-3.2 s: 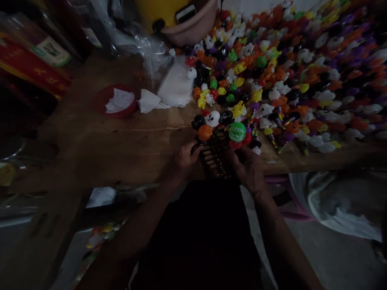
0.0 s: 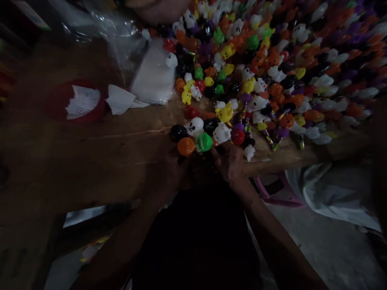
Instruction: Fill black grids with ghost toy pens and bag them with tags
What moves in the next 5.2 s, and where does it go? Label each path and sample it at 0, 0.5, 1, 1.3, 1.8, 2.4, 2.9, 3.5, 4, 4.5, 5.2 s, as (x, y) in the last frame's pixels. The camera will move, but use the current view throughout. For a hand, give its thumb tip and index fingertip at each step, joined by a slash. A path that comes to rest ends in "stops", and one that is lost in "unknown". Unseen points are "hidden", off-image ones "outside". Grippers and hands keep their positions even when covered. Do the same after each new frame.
black plastic grid: hidden (208, 166) (224, 174) stops
orange pumpkin toy pen: hidden hidden hidden hidden hidden hidden hidden (264, 133) (264, 128) (232, 136) (238, 131)
right hand: (208, 143)/(209, 146) (206, 147)/(206, 145) (290, 164)/(281, 160) (247, 156)/(241, 153) (208, 144)/(204, 143) (247, 147)/(241, 147) (279, 140)/(276, 142) (234, 142)/(227, 139) (232, 135)/(228, 135) (222, 144)/(219, 147) (230, 146)/(225, 139)

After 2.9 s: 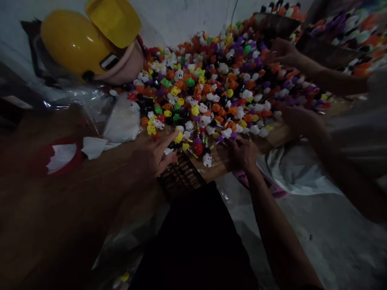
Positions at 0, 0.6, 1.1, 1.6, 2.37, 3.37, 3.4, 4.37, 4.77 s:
orange pumpkin toy pen: hidden (193, 142) (198, 138) (180, 150) (181, 145) (174, 138) stops
white ghost toy pen with purple collar: hidden hidden hidden hidden hidden (198, 178) (189, 187) (159, 196) (167, 197)
left hand: (173, 152)/(178, 131) (177, 137)/(180, 124) (175, 136)/(177, 123) (174, 133)/(177, 124) unknown
right hand: (232, 141)/(232, 143) (187, 153)/(186, 152) (188, 148)/(188, 149) (184, 157)/(185, 161) (189, 157)/(186, 153) (205, 169)/(203, 163) (200, 177)/(198, 169) unknown

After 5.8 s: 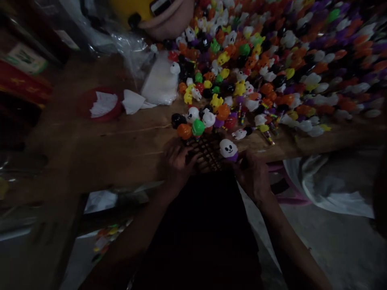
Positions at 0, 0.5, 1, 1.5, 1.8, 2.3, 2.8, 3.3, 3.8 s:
black plastic grid: (209, 154) (208, 153) (220, 158) (218, 158) (216, 157) (218, 153) (217, 151) (213, 157) (208, 157)
white ghost toy pen with purple collar: (228, 148) (222, 163) (200, 143) (190, 146) (195, 146) stops
white cat toy pen with black collar: (239, 134) (239, 134) (239, 134) (239, 134) (239, 134) (231, 135) (240, 119) (221, 132) (223, 127)
right hand: (228, 160)/(234, 161) (218, 160)/(216, 159) (193, 152)/(195, 156) (189, 153)/(191, 155) (253, 146)/(247, 138) (242, 142)/(238, 137) (235, 135)/(234, 133) (205, 144)/(207, 147) (207, 144)/(209, 146)

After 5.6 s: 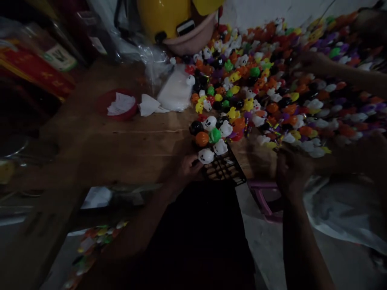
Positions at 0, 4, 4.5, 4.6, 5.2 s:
black plastic grid: (224, 167) hidden hidden (221, 162) (213, 164)
right hand: (282, 154)/(277, 150) (217, 137)/(213, 141) (272, 129)/(274, 134) (270, 129)/(271, 133) (254, 157)/(252, 155)

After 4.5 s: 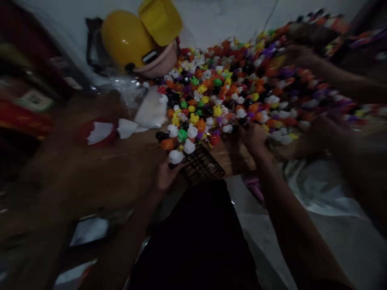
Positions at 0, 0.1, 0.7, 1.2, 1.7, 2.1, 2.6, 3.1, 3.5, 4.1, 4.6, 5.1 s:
black plastic grid: hidden (202, 165) (194, 168) stops
red-headed toy pen: (214, 139) (214, 139) (214, 139) (214, 139) (214, 139) (214, 139) (207, 111) (196, 140) (203, 136) (192, 142) hidden hidden
right hand: (241, 126)/(245, 130) (240, 127)/(243, 130) (231, 154)/(230, 153) (213, 127)/(211, 130) (212, 124)/(213, 127) (218, 127)/(214, 129) (211, 119)/(213, 115) (188, 150)/(188, 149) (191, 150)/(191, 149) (187, 154)/(188, 150) (187, 159)/(182, 157) (232, 140)/(230, 140)

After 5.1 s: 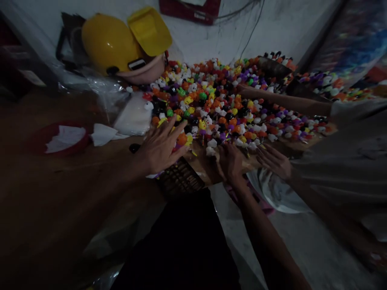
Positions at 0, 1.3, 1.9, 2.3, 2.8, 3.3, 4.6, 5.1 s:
black plastic grid: (180, 179) (180, 179) (180, 179) (180, 179) (171, 175) (174, 179) (165, 177) (165, 178)
black-headed toy pen: hidden (212, 151) (194, 144) (189, 148) (189, 148) (189, 149) hidden hidden
left hand: (186, 147)/(186, 122) (184, 144)/(186, 127) (183, 146)/(186, 129) (189, 116)/(188, 105) (145, 95)/(154, 92) (180, 155)/(179, 140) (174, 164)/(178, 162) (174, 162)/(178, 162)
right hand: (215, 149)/(214, 148) (195, 161)/(197, 163) (182, 155)/(183, 155) (181, 157)/(185, 161) (181, 156)/(181, 153) (182, 158)/(178, 157) (165, 138)/(172, 142) unknown

